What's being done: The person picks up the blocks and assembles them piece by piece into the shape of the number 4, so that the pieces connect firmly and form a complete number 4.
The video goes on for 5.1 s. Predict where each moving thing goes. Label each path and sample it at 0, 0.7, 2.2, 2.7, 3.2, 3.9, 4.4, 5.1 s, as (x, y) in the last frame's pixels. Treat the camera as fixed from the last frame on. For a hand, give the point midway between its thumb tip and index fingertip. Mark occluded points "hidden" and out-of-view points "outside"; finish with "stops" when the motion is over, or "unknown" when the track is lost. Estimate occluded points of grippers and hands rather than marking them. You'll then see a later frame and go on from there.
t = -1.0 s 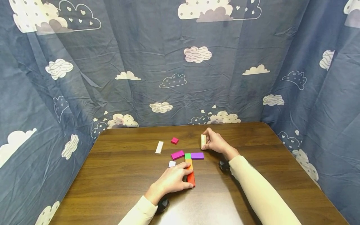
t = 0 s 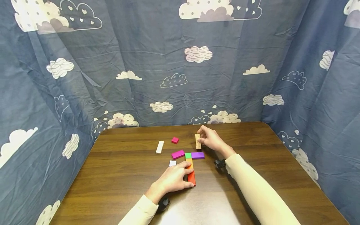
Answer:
long tan wooden block: (198, 141) (189, 143) (187, 147) stops
right hand: (203, 136) (194, 138) (192, 142) (192, 143) (191, 143) (192, 142) (194, 142) (199, 151)

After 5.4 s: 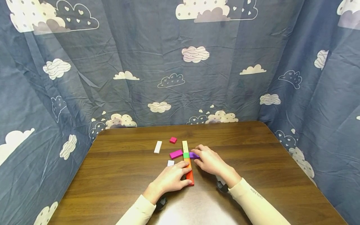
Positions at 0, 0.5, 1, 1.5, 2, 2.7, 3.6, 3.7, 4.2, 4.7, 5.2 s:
left hand: (197, 175) (196, 173) (197, 174) (195, 173) (196, 173) (195, 170) (184, 154) stops

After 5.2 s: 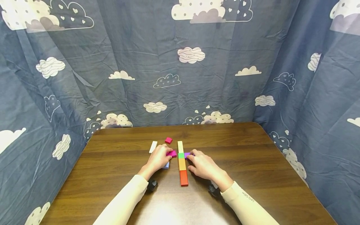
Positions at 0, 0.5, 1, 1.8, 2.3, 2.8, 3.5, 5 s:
left hand: (177, 153) (179, 155) (178, 155) (179, 155) (179, 156) (179, 156) (177, 155) (174, 165)

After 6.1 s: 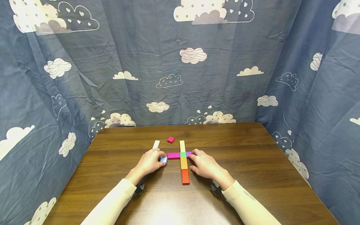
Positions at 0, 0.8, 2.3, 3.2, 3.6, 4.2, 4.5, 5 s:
left hand: (171, 160) (171, 157) (172, 156) (171, 155) (166, 147) (162, 145) stops

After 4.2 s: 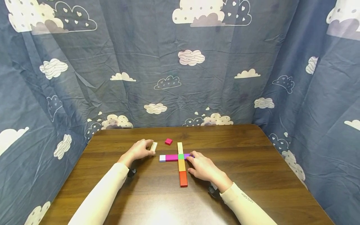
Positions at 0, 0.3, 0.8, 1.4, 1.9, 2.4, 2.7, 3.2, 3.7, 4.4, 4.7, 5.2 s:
long pale cream wooden block: (154, 148) (154, 148) (154, 148) (153, 147) (153, 147) (153, 148) (152, 147) (156, 147) (159, 148) (162, 148) stops

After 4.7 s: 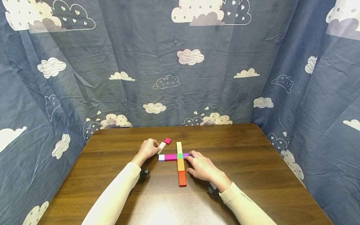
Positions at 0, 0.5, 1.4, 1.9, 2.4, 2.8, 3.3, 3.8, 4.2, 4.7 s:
left hand: (165, 147) (166, 148) (166, 148) (166, 148) (164, 144) (164, 138) (169, 142) stops

